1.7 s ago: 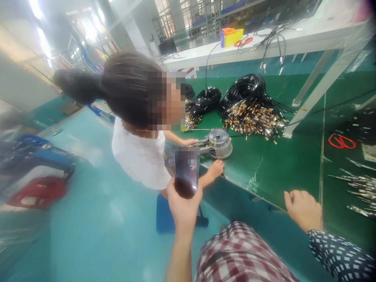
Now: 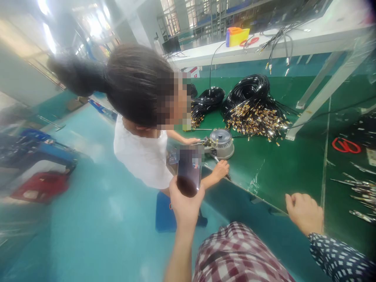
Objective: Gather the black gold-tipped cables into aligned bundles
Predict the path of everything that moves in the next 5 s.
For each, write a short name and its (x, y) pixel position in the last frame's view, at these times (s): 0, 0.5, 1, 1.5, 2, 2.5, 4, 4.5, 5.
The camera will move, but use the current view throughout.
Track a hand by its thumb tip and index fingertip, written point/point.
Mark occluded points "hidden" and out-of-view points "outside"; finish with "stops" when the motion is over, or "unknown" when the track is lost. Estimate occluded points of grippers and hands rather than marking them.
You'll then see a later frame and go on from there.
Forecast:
black smartphone: (189, 172) (189, 173) (188, 173) (189, 174) (189, 175) (188, 174) (199, 173) stops
left hand: (200, 184)/(181, 176) (201, 184)/(181, 176) (201, 184)/(180, 177) (200, 184)/(181, 176) (201, 184)/(181, 177) (200, 184)/(179, 175) (210, 186)/(189, 175) stops

